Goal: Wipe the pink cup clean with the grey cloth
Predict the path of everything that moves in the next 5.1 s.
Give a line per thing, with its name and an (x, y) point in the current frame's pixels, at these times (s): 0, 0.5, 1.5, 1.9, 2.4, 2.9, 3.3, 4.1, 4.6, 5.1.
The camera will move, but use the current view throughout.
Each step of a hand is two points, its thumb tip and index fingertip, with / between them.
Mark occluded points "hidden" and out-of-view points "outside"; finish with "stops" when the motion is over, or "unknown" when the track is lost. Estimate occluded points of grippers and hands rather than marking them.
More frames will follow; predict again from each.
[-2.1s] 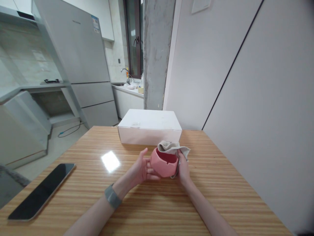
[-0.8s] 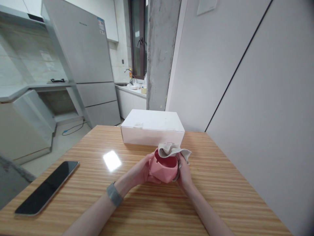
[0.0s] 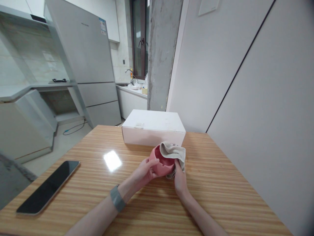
pink faceted cup: (161, 162) (162, 169) (163, 169) (160, 160) (162, 166) (157, 159) (160, 156) (160, 155) (156, 154) (160, 161)
grey cloth: (174, 155) (172, 153) (172, 153) (174, 152) (175, 154) (174, 155) (167, 173) (170, 164) (172, 159) (174, 161)
left hand: (159, 159)/(162, 156) (155, 155)/(162, 156) (154, 156)/(160, 158) (153, 153)/(158, 155) (164, 175)/(158, 146) (157, 159)/(153, 147) (162, 164)/(152, 142) (162, 163)/(151, 147) (160, 160)/(147, 145) (153, 153)/(161, 154)
right hand: (174, 156)/(171, 152) (175, 153)/(170, 151) (176, 153)/(171, 151) (174, 158)/(170, 153) (176, 154)/(172, 151) (174, 152)/(168, 149) (170, 154)/(161, 150) (170, 154)/(162, 150) (173, 156)/(167, 152) (178, 157)/(175, 150)

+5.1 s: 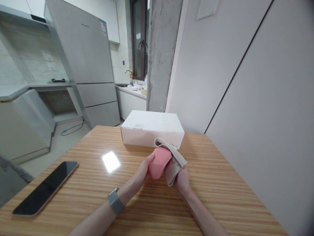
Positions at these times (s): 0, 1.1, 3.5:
pink faceted cup: (159, 162) (154, 153) (155, 152)
grey cloth: (173, 161) (160, 173) hidden
left hand: (152, 154)/(160, 155) (154, 154)/(147, 144) (152, 151)/(156, 153)
right hand: (177, 157)/(174, 151) (162, 161)/(155, 156) unknown

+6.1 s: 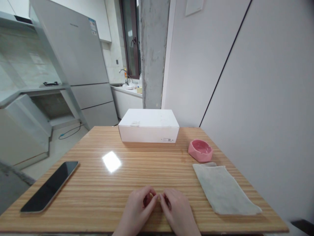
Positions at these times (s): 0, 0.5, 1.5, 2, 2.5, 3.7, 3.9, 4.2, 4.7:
left hand: (157, 195)/(155, 202) (154, 196)/(157, 199) (155, 197)/(160, 196) (156, 199)/(161, 199) (155, 198)/(159, 199) (155, 196)/(159, 199) (155, 196)/(159, 199) (155, 196)/(158, 200) (194, 166)/(189, 151)

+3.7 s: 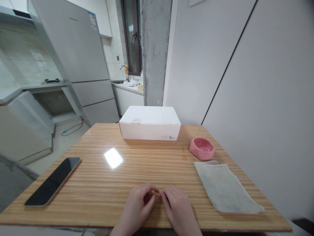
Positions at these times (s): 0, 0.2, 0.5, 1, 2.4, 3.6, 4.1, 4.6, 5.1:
pink faceted cup: (202, 149) (202, 149) (202, 149) (202, 149) (121, 144) stops
grey cloth: (226, 187) (226, 187) (226, 187) (226, 187) (226, 187) (194, 190) (115, 189) (107, 187) (100, 189)
left hand: (156, 194)/(159, 196) (156, 194)/(159, 197) (156, 194)/(159, 197) (196, 164)/(191, 150) (128, 147)/(115, 138) (171, 190)/(172, 178) (106, 187)/(106, 176) (95, 187)/(92, 177) (154, 187)/(154, 194)
right hand: (164, 193)/(162, 200) (164, 194)/(161, 201) (164, 195)/(162, 201) (166, 198)/(163, 202) (164, 193)/(163, 203) (185, 211)/(181, 201) (180, 212)/(174, 202) (190, 200)/(186, 194) (163, 184)/(163, 193)

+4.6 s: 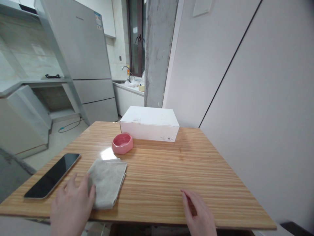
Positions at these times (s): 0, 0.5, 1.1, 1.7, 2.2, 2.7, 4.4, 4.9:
pink faceted cup: (122, 144) (122, 144) (122, 144) (122, 144) (122, 144) (122, 144) (153, 146) (152, 147)
left hand: (94, 182)/(92, 173) (151, 185)/(150, 192) (151, 185)/(151, 193) (150, 184)/(153, 187) (151, 183)/(152, 189) (151, 185)/(154, 190) (159, 150)/(156, 138) (98, 229)/(113, 181)
right hand: (184, 198)/(182, 192) (160, 182)/(160, 191) (161, 184)/(159, 191) (160, 182)/(159, 191) (160, 183)/(159, 192) (160, 184)/(159, 192) (159, 183)/(161, 193) (161, 184)/(163, 195)

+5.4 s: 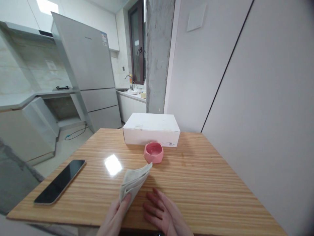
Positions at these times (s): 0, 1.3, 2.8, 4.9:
pink faceted cup: (154, 153) (155, 159) (150, 166) (149, 169)
grey cloth: (134, 182) (164, 155) (160, 165) (159, 168)
left hand: (126, 197)/(133, 186) (153, 148)/(157, 144) (156, 149)/(160, 154) (155, 152)/(157, 153)
right hand: (166, 194)/(153, 191) (165, 169)/(161, 156) (159, 180)/(154, 167) (156, 178)/(151, 170)

